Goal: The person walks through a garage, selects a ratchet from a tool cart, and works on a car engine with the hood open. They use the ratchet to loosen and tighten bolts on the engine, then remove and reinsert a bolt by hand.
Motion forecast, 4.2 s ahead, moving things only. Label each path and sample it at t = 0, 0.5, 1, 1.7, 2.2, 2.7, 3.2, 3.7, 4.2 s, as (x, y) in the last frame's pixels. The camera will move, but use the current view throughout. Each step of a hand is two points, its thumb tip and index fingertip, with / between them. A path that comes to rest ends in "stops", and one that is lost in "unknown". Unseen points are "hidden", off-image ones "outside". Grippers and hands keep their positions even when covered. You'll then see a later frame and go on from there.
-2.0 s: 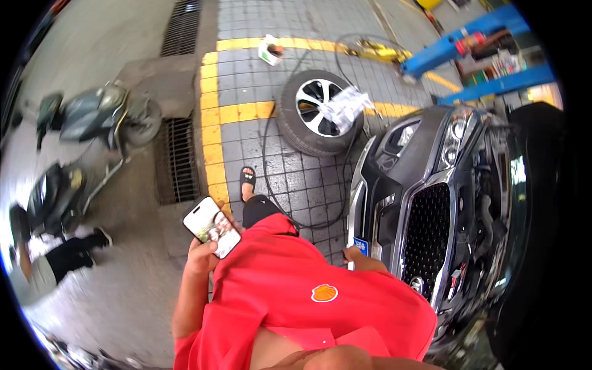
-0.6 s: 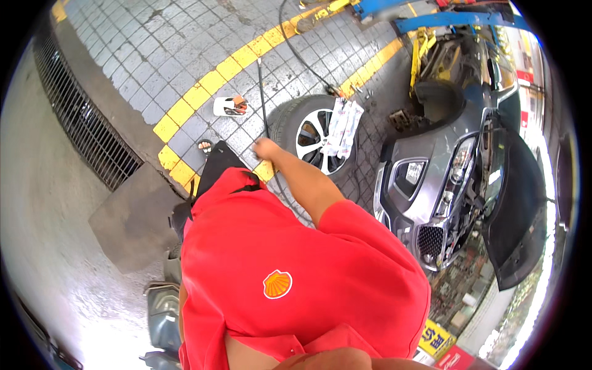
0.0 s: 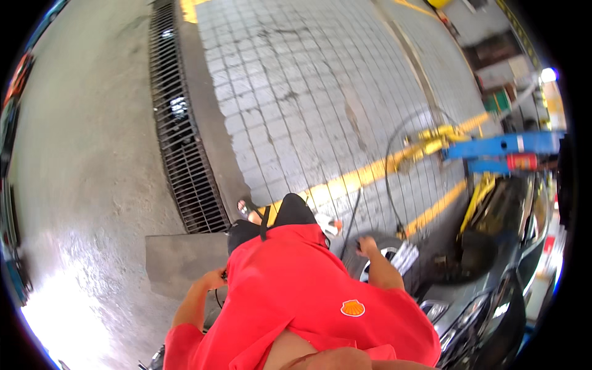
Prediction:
small black part: (358, 245) (303, 119) (247, 23) outside outside outside outside outside outside
left hand: (233, 284)/(232, 271) (208, 194)/(205, 190) (203, 74)/(202, 77) (229, 3)/(227, 8) outside outside outside outside outside
right hand: (356, 248)/(359, 242) (322, 168)/(326, 166) (248, 20)/(250, 24) (303, 30)/(307, 32) outside outside outside outside outside

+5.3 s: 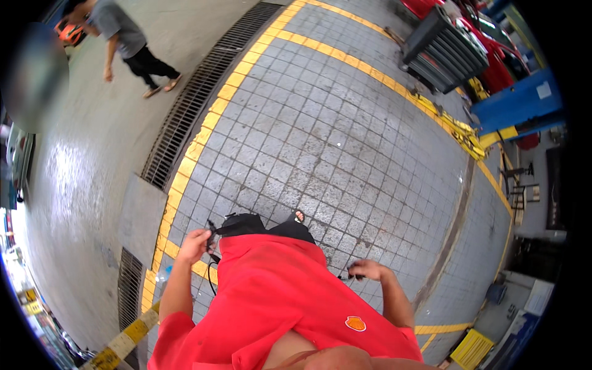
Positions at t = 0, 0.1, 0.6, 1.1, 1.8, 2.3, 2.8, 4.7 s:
small black part: (356, 273) (364, 262) (413, 182) (382, 47) (413, 17) hidden hidden hidden
left hand: (209, 234)/(212, 239) (203, 229)/(204, 235) (172, 45)/(173, 51) (359, 23)/(360, 21) (395, 4)/(397, 3) outside outside (443, 13)/(441, 14)
right hand: (348, 275)/(347, 278) (355, 292)/(354, 295) (405, 182)/(399, 188) (384, 45)/(381, 50) (407, 12)/(406, 15) (404, 2)/(401, 5) (420, 1)/(418, 4) (450, 33)/(448, 36)

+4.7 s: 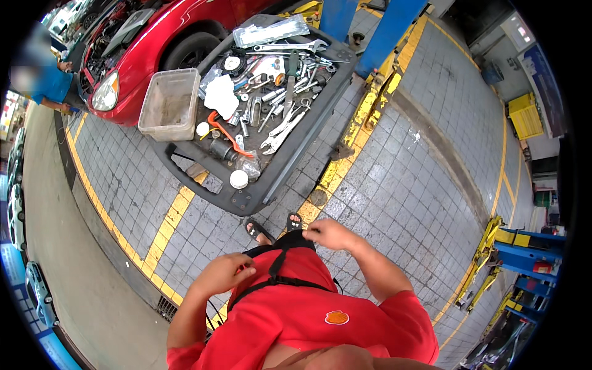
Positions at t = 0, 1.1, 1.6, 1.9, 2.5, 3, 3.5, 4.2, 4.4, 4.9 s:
small black part: hidden (218, 219) (196, 170) (191, 171) (196, 169) (200, 167) (196, 155) (189, 159) (188, 162) (191, 165)
tool cart drawer with orange pliers: hidden hidden hidden hidden hidden (329, 152) (330, 167) (327, 168) (316, 162) hidden
left hand: (253, 271)/(252, 266) (224, 229)/(221, 211) (202, 172)/(196, 164) (198, 167)/(193, 163) (201, 169)/(194, 166) (206, 165)/(199, 161) (202, 154)/(198, 151) (195, 159)/(190, 156) (194, 161)/(190, 160) (195, 167)/(191, 163)
right hand: (304, 235)/(309, 237) (229, 227)/(222, 203) (322, 142)/(317, 142) (330, 140)/(327, 141) (289, 159)/(282, 160) (318, 184)/(315, 184) (327, 228)/(338, 222) (325, 230)/(336, 226) (314, 222)/(318, 218) (281, 184)/(280, 189)

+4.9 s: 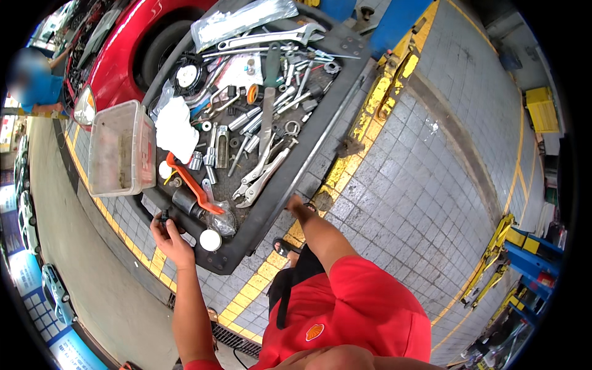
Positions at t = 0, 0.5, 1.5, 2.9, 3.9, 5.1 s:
small black part: (164, 217) (159, 214) (154, 212) (259, 357) (303, 356) hidden
tool cart drawer with sockets: hidden (312, 168) (320, 185) (320, 185) hidden hidden
long socket wrench with orange handle: hidden hidden (344, 208) (312, 239) (200, 289) outside
left hand: (168, 220)/(163, 213) (164, 217)/(160, 209) (159, 217)/(154, 211) (256, 356)/(257, 356) (301, 356)/(306, 352) (366, 357)/(368, 353)
right hand: (282, 193)/(281, 198) (296, 203)/(296, 199) (334, 227)/(336, 223) (316, 250)/(322, 249) (204, 294)/(204, 292) outside

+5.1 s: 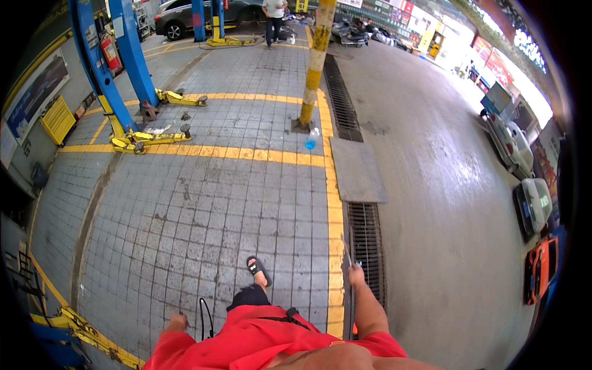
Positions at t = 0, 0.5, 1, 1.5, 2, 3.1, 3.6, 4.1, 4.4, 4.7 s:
small black part: hidden (213, 168) (216, 114) (220, 83) (218, 80) hidden (281, 33) (282, 33) (285, 34) (291, 26)
long socket wrench with orange handle: (352, 265) (321, 173) (298, 115) (289, 89) (284, 72) (296, 38) (305, 47) (312, 37) (310, 24) hidden
left hand: (189, 326)/(187, 324) (216, 171)/(214, 172) (200, 176)/(198, 177) (223, 83)/(221, 85) (220, 80)/(219, 82) (255, 49)/(254, 51) (282, 32)/(281, 34) (283, 33)/(282, 34) (285, 33)/(284, 35) (292, 26)/(291, 27)
right hand: (345, 269)/(347, 268) (321, 239)/(323, 243) (297, 114)/(299, 118) (295, 123)/(294, 126) (282, 73)/(284, 76) (296, 38)/(296, 39) (303, 47)/(304, 49) (312, 37)/(312, 38) (310, 24)/(310, 24) (311, 36)/(312, 37)

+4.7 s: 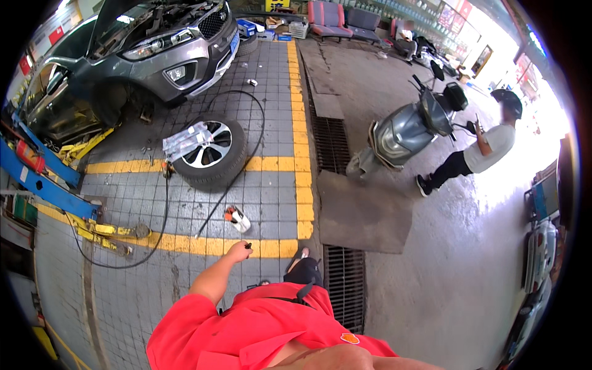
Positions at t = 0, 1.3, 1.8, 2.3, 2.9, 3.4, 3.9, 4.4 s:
small black part: (248, 246) (257, 79) (264, 58) (259, 36) (252, 3) outside outside outside
long socket wrench with orange handle: hidden hidden (312, 23) (296, 11) (280, 1) outside outside outside
left hand: (251, 251)/(247, 251) (261, 79)/(259, 82) (266, 58)/(264, 61) (260, 35)/(259, 36) (254, 3)/(252, 3) outside outside outside
right hand: (337, 324)/(338, 325) (333, 106)/(334, 109) (311, 23)/(310, 25) (318, 58)/(319, 61) (280, 1)/(280, 2) outside outside outside

